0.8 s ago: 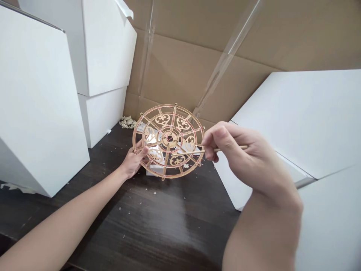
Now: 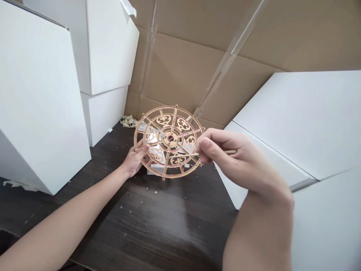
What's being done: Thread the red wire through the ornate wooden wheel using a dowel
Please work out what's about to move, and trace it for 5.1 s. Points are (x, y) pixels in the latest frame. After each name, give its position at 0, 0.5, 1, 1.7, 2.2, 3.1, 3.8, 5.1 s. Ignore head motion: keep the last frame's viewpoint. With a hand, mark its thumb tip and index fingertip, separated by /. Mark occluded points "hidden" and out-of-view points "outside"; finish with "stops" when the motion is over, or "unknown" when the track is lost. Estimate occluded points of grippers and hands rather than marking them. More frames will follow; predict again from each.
thin wooden dowel: (199, 154) (195, 157) (214, 151) (209, 150) (213, 150) (215, 163) (206, 149) (205, 149)
right hand: (196, 141)/(201, 157) (184, 142)/(198, 162) (214, 131)/(215, 150) (205, 134)/(210, 152) (211, 132)/(215, 151) (218, 143)/(217, 165) (203, 133)/(208, 149) (203, 133)/(207, 149)

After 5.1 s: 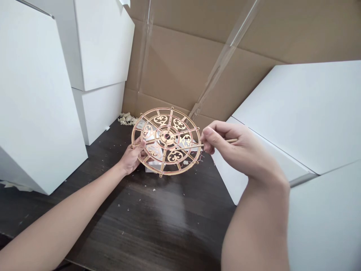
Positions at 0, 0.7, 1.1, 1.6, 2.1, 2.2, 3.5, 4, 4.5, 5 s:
thin wooden dowel: (203, 145) (202, 144) (205, 141) (202, 141) (205, 141) (206, 140) (206, 140) (206, 141) (207, 140) (210, 137)
right hand: (200, 129)/(204, 146) (211, 120)/(204, 139) (225, 112)/(215, 135) (219, 115)/(210, 136) (230, 111)/(222, 132) (231, 110)/(223, 131) (231, 108)/(224, 129) (233, 111)/(223, 130) (234, 107)/(229, 127) (237, 110)/(238, 123)

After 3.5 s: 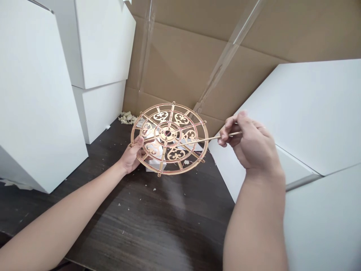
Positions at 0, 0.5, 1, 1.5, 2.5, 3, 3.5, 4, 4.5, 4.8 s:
thin wooden dowel: (208, 139) (207, 140) (209, 139) (211, 136) (209, 137) (210, 139) (230, 155) (201, 140) (182, 141) (174, 144)
right hand: (234, 107)/(226, 128) (236, 110)/(225, 129) (237, 105)/(231, 126) (239, 109)/(240, 122) (232, 109)/(229, 127) (235, 110)/(231, 128) (268, 109)/(265, 134) (221, 110)/(214, 131) (187, 129)/(191, 150) (175, 133)/(183, 151)

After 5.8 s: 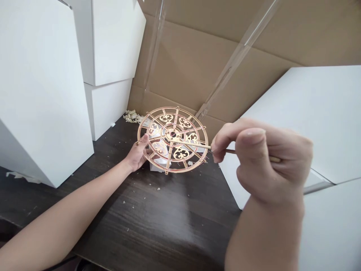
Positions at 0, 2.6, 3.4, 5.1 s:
ornate golden wheel: (173, 138) (182, 147) (184, 147) (188, 149)
thin wooden dowel: (225, 150) (194, 144) (239, 127) (280, 128)
left hand: (148, 133)/(156, 135) (155, 153)/(167, 138) (159, 152)/(167, 139) (161, 149)/(165, 135)
right hand: (245, 130)/(219, 158) (206, 131)/(199, 156) (266, 99)/(234, 134) (338, 95)/(289, 130)

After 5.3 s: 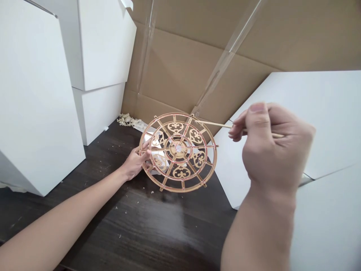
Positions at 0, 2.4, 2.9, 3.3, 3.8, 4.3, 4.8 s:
thin wooden dowel: (237, 128) (213, 132) (204, 136) (203, 136) (201, 137) (187, 141) (206, 137)
right hand: (251, 105)/(236, 131) (222, 110)/(216, 137) (207, 112)/(206, 137) (206, 112)/(206, 138) (207, 111)/(201, 137) (189, 127)/(192, 148) (214, 118)/(208, 144)

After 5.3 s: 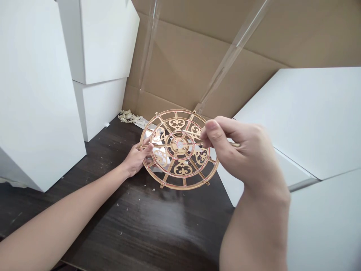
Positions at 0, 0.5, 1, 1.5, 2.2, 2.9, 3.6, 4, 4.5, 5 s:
thin wooden dowel: (202, 137) (194, 138) (225, 120) (231, 108) (230, 112) (227, 108) (229, 105) (228, 105) (229, 103) (224, 106)
left hand: (156, 144)/(158, 136) (151, 140)/(155, 133) (153, 142)/(156, 133) (161, 147)/(161, 135) (166, 155)/(163, 138) (169, 158)/(165, 140) (171, 159)/(166, 141) (169, 160)/(165, 141) stops
right hand: (203, 122)/(205, 144) (196, 128)/(201, 148) (206, 126)/(205, 127) (194, 130)/(213, 110) (195, 132)/(215, 113) (194, 132)/(212, 109) (196, 131)/(214, 109) (196, 131)/(213, 109) (196, 132)/(214, 110) (193, 133)/(210, 111)

